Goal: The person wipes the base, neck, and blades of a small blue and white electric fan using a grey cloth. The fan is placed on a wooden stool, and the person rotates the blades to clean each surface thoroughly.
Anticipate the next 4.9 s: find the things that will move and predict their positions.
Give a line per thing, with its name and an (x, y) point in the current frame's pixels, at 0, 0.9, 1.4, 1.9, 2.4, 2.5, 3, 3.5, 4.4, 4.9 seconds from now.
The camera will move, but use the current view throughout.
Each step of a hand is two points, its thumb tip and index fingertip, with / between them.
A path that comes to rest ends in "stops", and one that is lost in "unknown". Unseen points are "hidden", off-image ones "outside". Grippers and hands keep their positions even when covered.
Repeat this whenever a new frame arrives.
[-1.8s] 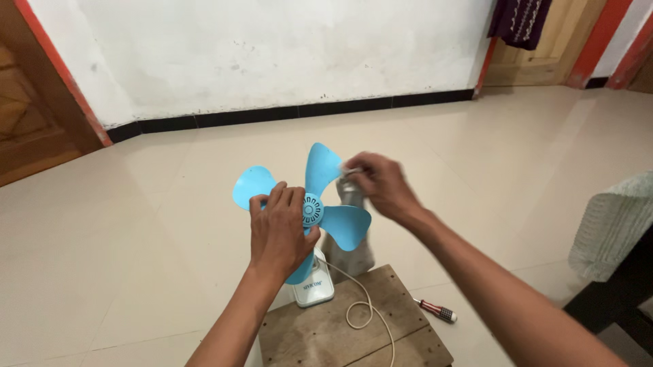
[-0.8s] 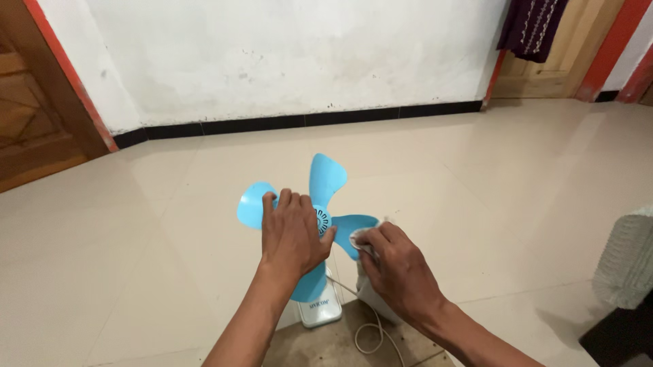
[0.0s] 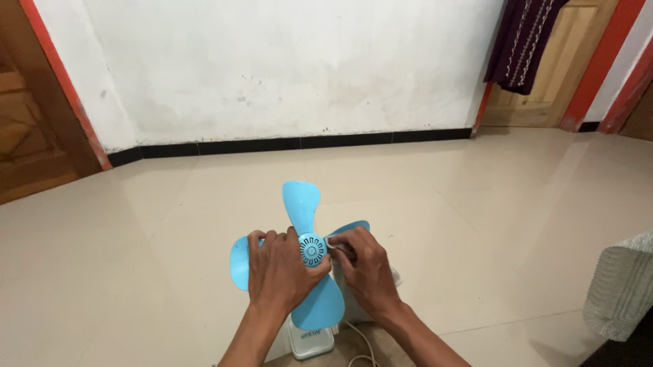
grey cloth: (354, 304) (370, 293) (361, 296) (357, 291) (362, 289) (363, 283) (358, 327) (363, 314) (356, 271) (363, 284)
left hand: (327, 257)/(296, 250) (335, 263)/(295, 251) (335, 269)/(296, 256) (335, 270)/(297, 255) (333, 273)/(295, 255) (333, 273)/(295, 256) (332, 277)/(297, 253) (335, 282)/(301, 253) (331, 278)/(296, 256) (331, 276)/(298, 255)
right hand: (334, 250)/(334, 241) (365, 242)/(367, 235) (351, 238)/(350, 233) (349, 236)/(347, 227) (360, 235)/(363, 233) (361, 226)/(365, 227) (340, 265)/(341, 240) (336, 236)/(332, 227) (358, 228)/(358, 225) (368, 243)/(369, 238)

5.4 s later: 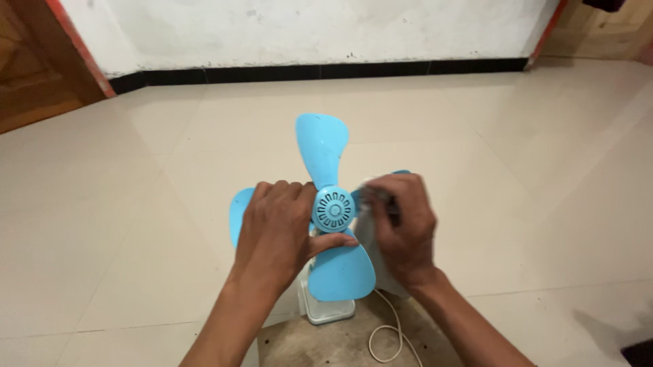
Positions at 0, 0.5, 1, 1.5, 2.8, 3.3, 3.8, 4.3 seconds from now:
small blue and white electric fan: (335, 210) (343, 215) (335, 206) (340, 204) (331, 203) (336, 202) (338, 196) (336, 195)
grey cloth: (373, 250) (431, 249) (422, 300) (438, 260) (409, 204) (393, 271) (384, 286) (413, 273)
left hand: (352, 246)/(310, 213) (335, 261)/(314, 199) (339, 281)/(298, 218) (351, 278)/(304, 218) (350, 280)/(307, 222) (360, 281)/(316, 226) (304, 250)/(309, 254) (304, 250)/(309, 255)
right hand: (373, 191)/(374, 183) (453, 178)/(460, 171) (415, 197)/(420, 187) (489, 165)/(493, 167) (363, 223)/(363, 211) (405, 225)/(409, 217) (364, 216)/(367, 210) (427, 204)/(431, 202)

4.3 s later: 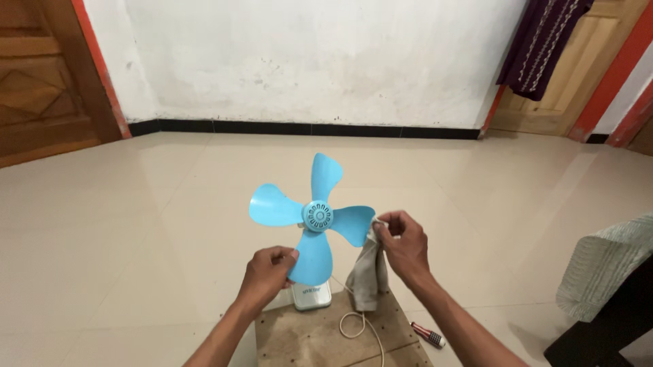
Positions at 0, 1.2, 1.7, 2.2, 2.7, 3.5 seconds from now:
grey cloth: (368, 270) (340, 227) (326, 234) (331, 245) (333, 253) (332, 294)
right hand: (377, 223)/(380, 223) (309, 244)/(305, 237) (301, 256)/(301, 243) (291, 272)/(296, 261) (291, 286)/(292, 274) (324, 251)/(325, 243)

